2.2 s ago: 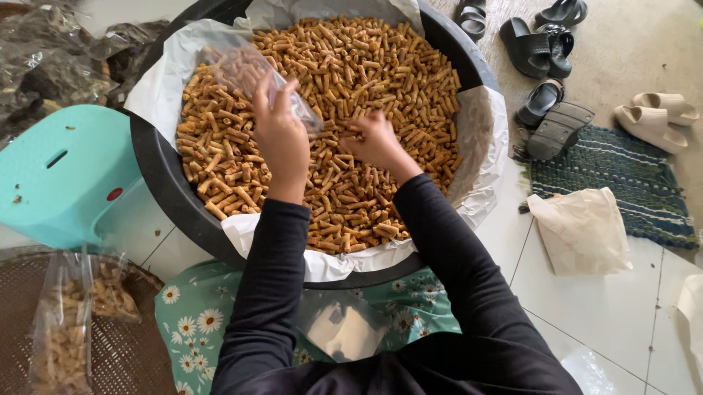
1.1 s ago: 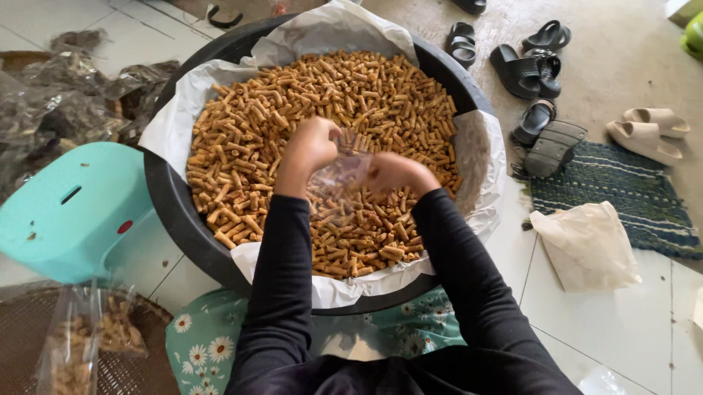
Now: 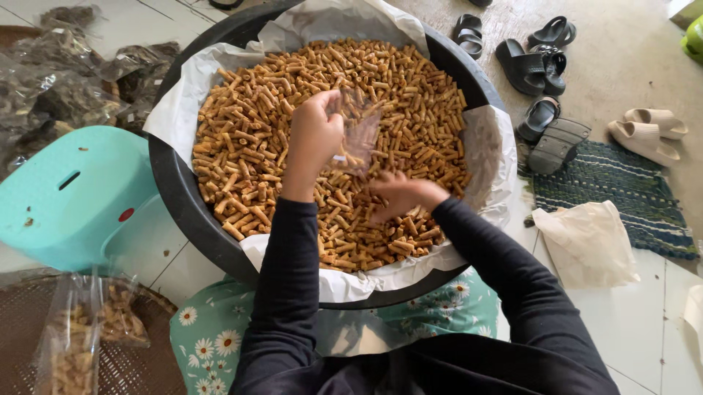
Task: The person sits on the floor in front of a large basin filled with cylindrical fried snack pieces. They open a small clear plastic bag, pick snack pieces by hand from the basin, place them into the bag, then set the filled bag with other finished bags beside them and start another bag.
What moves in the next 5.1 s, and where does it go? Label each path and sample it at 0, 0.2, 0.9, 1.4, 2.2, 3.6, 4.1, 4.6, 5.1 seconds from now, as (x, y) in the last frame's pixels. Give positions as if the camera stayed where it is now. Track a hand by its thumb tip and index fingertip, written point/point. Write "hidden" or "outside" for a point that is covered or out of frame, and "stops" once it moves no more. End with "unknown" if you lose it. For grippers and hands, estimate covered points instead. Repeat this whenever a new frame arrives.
small clear plastic bag: (356, 137) (360, 107) (357, 133) (347, 131) outside (27, 317) stops
small clear plastic bag: hidden hidden hidden hidden hidden hidden (333, 335) (376, 346) (328, 133)
handful of fried snack pieces: hidden hidden (387, 87) (358, 80) hidden hidden hidden hidden hidden
left hand: (334, 111)/(339, 87) (331, 108)/(340, 76) (340, 115)/(346, 97) (333, 117)/(342, 88) outside (401, 348)/(400, 324) (379, 359)/(371, 342) (375, 341)/(378, 344) (294, 155)/(289, 132)
right hand: (372, 227)/(363, 181) (379, 240)/(360, 201) (385, 110)/(376, 95) (355, 85)/(348, 78) (375, 207)/(364, 181) (375, 214)/(363, 186) (378, 212)/(368, 185) (376, 217)/(367, 184) (369, 222)/(368, 186)

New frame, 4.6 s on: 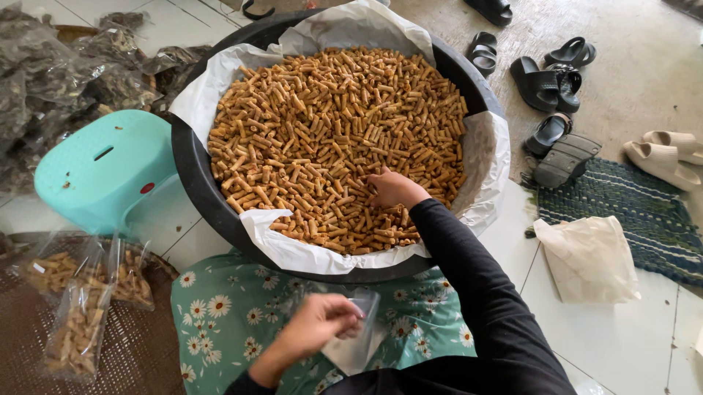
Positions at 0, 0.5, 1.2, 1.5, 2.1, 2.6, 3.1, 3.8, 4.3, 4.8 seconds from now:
small clear plastic bag: (354, 320) (321, 117) (334, 120) (337, 134) (361, 151) (367, 166) (363, 165) (360, 146) (363, 156) (352, 152)
handful of fried snack pieces: hidden hidden hidden hidden (385, 187) (352, 97) (369, 116) hidden hidden hidden
left hand: (353, 316)/(355, 318) (290, 133)/(287, 113) (317, 114)/(321, 108) (321, 122)/(331, 121) (334, 134)/(351, 123) (336, 137)/(352, 127) (344, 142)/(354, 125) (341, 135)/(354, 111) (343, 139)/(355, 118) (335, 133)/(346, 113)
right hand: (371, 209)/(366, 178) (363, 211)/(366, 179) (381, 235)/(365, 198) (384, 234)/(379, 214) (393, 201)/(385, 196) (345, 94)/(343, 82) (358, 126)/(360, 119) (417, 234)/(393, 211) (378, 119)/(368, 109) (402, 232)/(384, 208)

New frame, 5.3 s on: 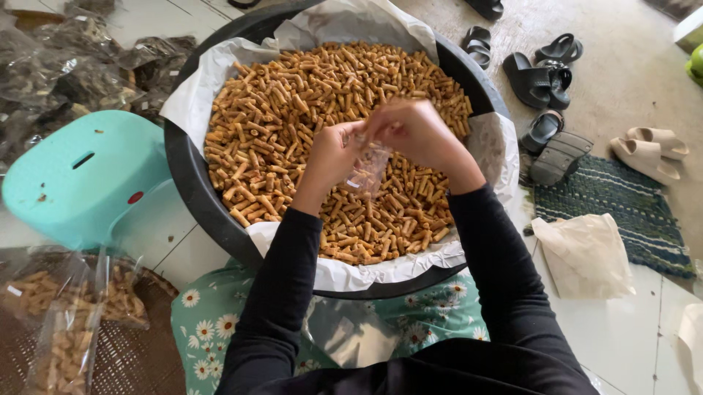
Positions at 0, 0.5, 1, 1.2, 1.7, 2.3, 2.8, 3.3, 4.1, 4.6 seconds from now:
small clear plastic bag: (367, 169) (141, 334) (150, 346) stops
small clear plastic bag: hidden hidden hidden hidden hidden (344, 335) (349, 193) (343, 122) (352, 144) (371, 160)
handful of fried snack pieces: hidden hidden hidden hidden hidden hidden hidden hidden (389, 199) (372, 116)
left hand: (365, 133)/(368, 125) (84, 334)/(123, 309) (238, 300)/(236, 298) (404, 377)/(388, 345) (372, 355)/(371, 327) (373, 378)/(361, 372) (315, 213)/(294, 213) (330, 113)/(340, 110) (329, 125)/(347, 115) (362, 146)/(361, 134)
right hand: (380, 135)/(367, 137) (395, 161)/(396, 146) (388, 177)/(387, 164) (386, 177)/(385, 165) (384, 184)/(382, 171) (385, 192)/(382, 175) (362, 212)/(370, 165) (351, 237)/(354, 193) (393, 216)/(389, 215) (367, 115)/(365, 107)

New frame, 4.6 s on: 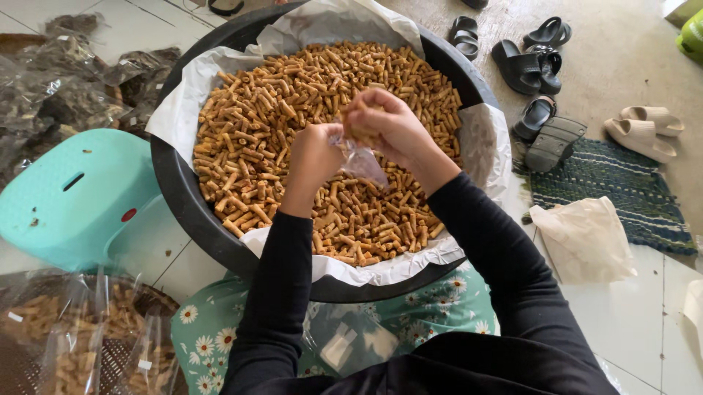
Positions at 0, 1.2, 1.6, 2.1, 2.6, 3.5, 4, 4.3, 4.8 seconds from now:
small clear plastic bag: (360, 161) (347, 148) (349, 153) (340, 159) (91, 335) outside outside outside outside
handful of fried snack pieces: hidden hidden (411, 162) (340, 133) hidden hidden hidden hidden hidden
left hand: (350, 149)/(349, 136) (328, 136)/(326, 107) (334, 140)/(337, 107) (333, 139)/(333, 108) (84, 300)/(89, 254) (88, 351)/(96, 310) outside/(30, 354) outside (339, 357)/(335, 353)
right hand: (351, 118)/(349, 110) (409, 241)/(392, 223) (409, 160)/(407, 164) (339, 128)/(336, 123) (374, 230)/(360, 196) (356, 187)/(354, 183) (252, 197)/(249, 184) (333, 232)/(325, 210) (337, 260)/(310, 218)

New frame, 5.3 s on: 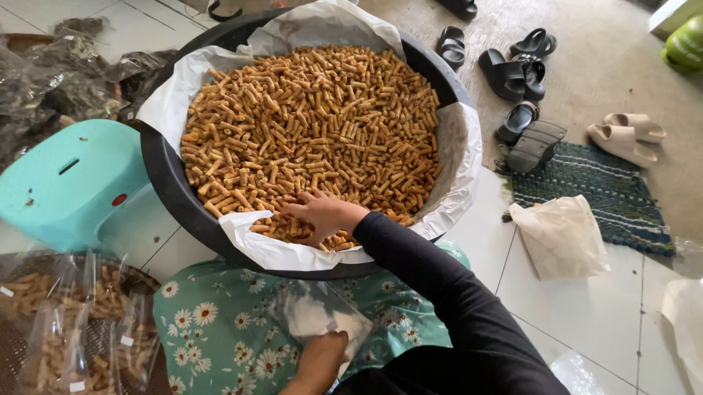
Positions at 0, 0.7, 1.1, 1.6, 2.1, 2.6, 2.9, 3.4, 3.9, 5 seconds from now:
small clear plastic bag: (321, 316) (238, 200) (290, 98) (302, 96) (276, 100) (301, 100) (286, 111) (308, 98) (311, 148) (330, 161)
handful of fried snack pieces: hidden hidden hidden hidden hidden hidden hidden hidden (351, 203) (352, 119)
left hand: (344, 356)/(341, 346) (263, 245)/(241, 247) (307, 136)/(301, 123) (311, 135)/(309, 124) (292, 121)/(294, 108) (274, 124)/(276, 113) (275, 134)/(278, 120) (304, 123)/(302, 117) (320, 131)/(333, 127) (329, 127)/(341, 116)
right hand: (315, 247)/(282, 210) (304, 241)/(282, 203) (328, 151)/(314, 126) (333, 148)/(321, 133) (297, 229)/(288, 183) (299, 239)/(291, 197) (309, 241)/(299, 200) (320, 242)/(297, 208) (360, 211)/(350, 203) (335, 130)/(330, 122)

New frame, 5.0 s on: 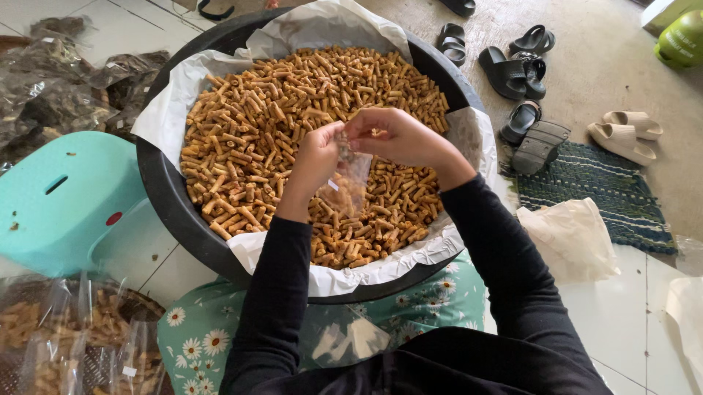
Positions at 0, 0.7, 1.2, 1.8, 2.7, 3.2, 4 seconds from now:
small clear plastic bag: (346, 178) (338, 147) (343, 157) (355, 173) (296, 164) outside outside
left hand: (343, 140)/(354, 127) (315, 130)/(314, 96) (322, 138)/(322, 105) (345, 149)/(349, 121) (269, 161)/(274, 115) outside (59, 353)/(65, 350)
right hand: (353, 147)/(347, 137) (379, 269)/(348, 223) (388, 256)/(353, 230) (371, 131)/(370, 115) (370, 175)/(367, 142) (366, 187)/(362, 154) (369, 189)/(366, 167)

